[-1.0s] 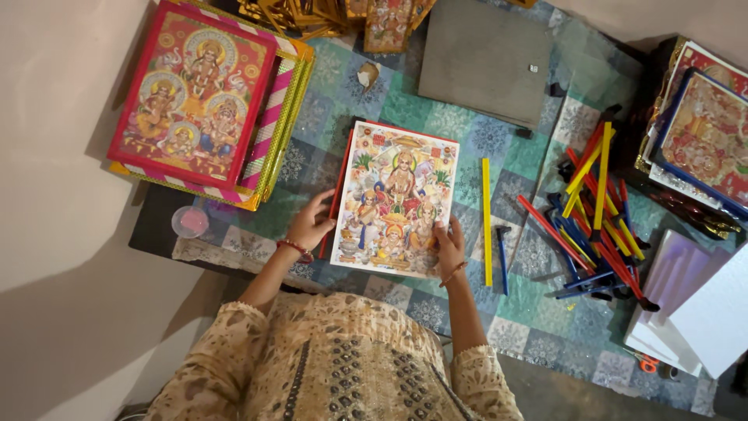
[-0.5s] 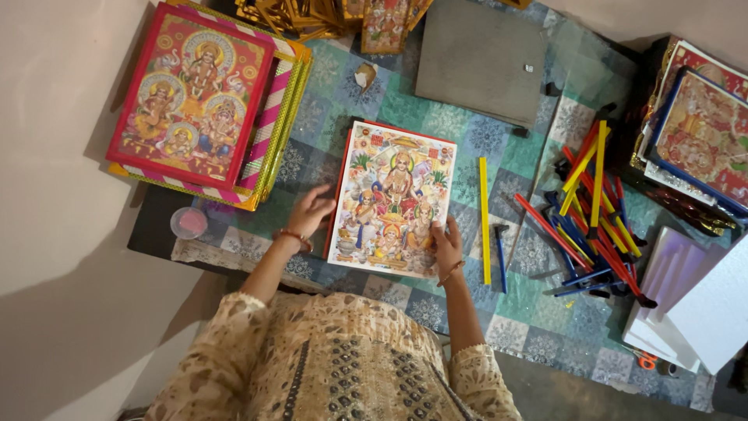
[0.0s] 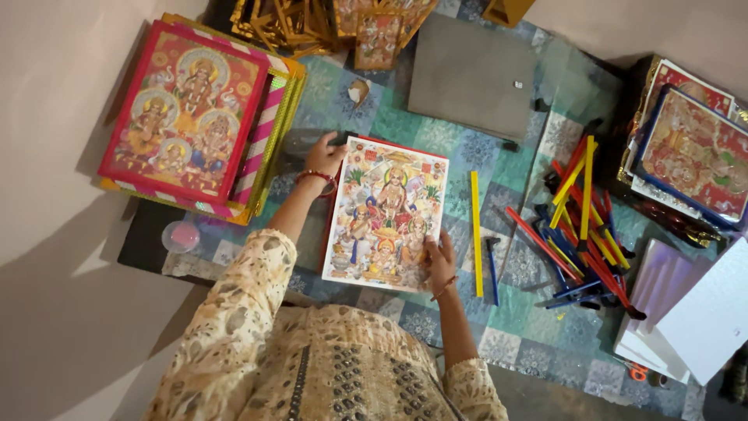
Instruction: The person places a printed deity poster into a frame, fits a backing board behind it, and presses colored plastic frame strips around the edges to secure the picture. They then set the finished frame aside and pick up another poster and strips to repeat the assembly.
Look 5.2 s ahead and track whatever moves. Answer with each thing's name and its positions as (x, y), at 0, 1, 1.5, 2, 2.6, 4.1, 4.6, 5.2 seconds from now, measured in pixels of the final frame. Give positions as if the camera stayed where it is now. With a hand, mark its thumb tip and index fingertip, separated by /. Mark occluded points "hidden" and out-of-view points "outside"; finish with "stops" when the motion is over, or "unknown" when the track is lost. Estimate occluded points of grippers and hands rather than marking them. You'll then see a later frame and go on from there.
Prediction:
white-bordered deity poster with backing: (386, 214) (388, 227) (388, 226) (388, 226) (389, 226) (389, 230) stops
red L-shaped plastic frame piece: (397, 145) (406, 142) (397, 152) (397, 152) (401, 145) (393, 158) stops
left hand: (353, 137)/(339, 121) (351, 143)/(351, 127) (346, 142)/(348, 134) (345, 139)/(349, 131) (342, 139)/(348, 131) (347, 159)/(345, 138) stops
right hand: (428, 234)/(428, 224) (428, 244)/(431, 234) (428, 241)/(431, 229) (428, 241)/(430, 228) (430, 241)/(434, 227) (428, 232)/(448, 218) (439, 203)/(469, 178) (425, 202)/(447, 181)

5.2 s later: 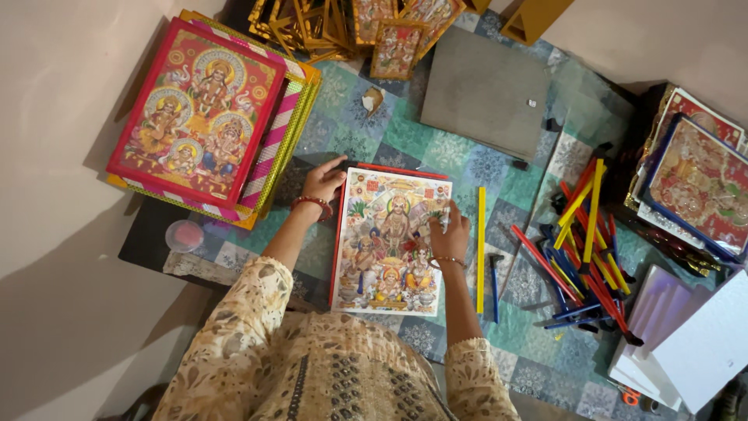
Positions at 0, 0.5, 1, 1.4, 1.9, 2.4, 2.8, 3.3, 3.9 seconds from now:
white-bordered deity poster with backing: (392, 242) (392, 252) (394, 253) (395, 245) (392, 246) (393, 249) (392, 248) (394, 247) (434, 216)
red L-shaped plastic frame piece: (400, 171) (404, 184) (409, 183) (417, 177) (413, 175) (405, 169) (412, 178) (417, 180) (463, 165)
left hand: (351, 169)/(351, 147) (352, 184)/(354, 162) (353, 175)/(355, 169) (364, 158)/(370, 150) (359, 152)/(365, 146) (354, 151)/(359, 144) (359, 158)/(364, 152) (363, 165)/(370, 158) (381, 167)/(383, 142)
right hand: (430, 214)/(453, 194) (437, 208)/(445, 214) (448, 213)/(443, 211) (452, 210)/(457, 210) (449, 211)/(449, 210) (450, 215)/(447, 213) (450, 216)/(449, 215) (452, 216)/(451, 215) (500, 205)/(502, 195)

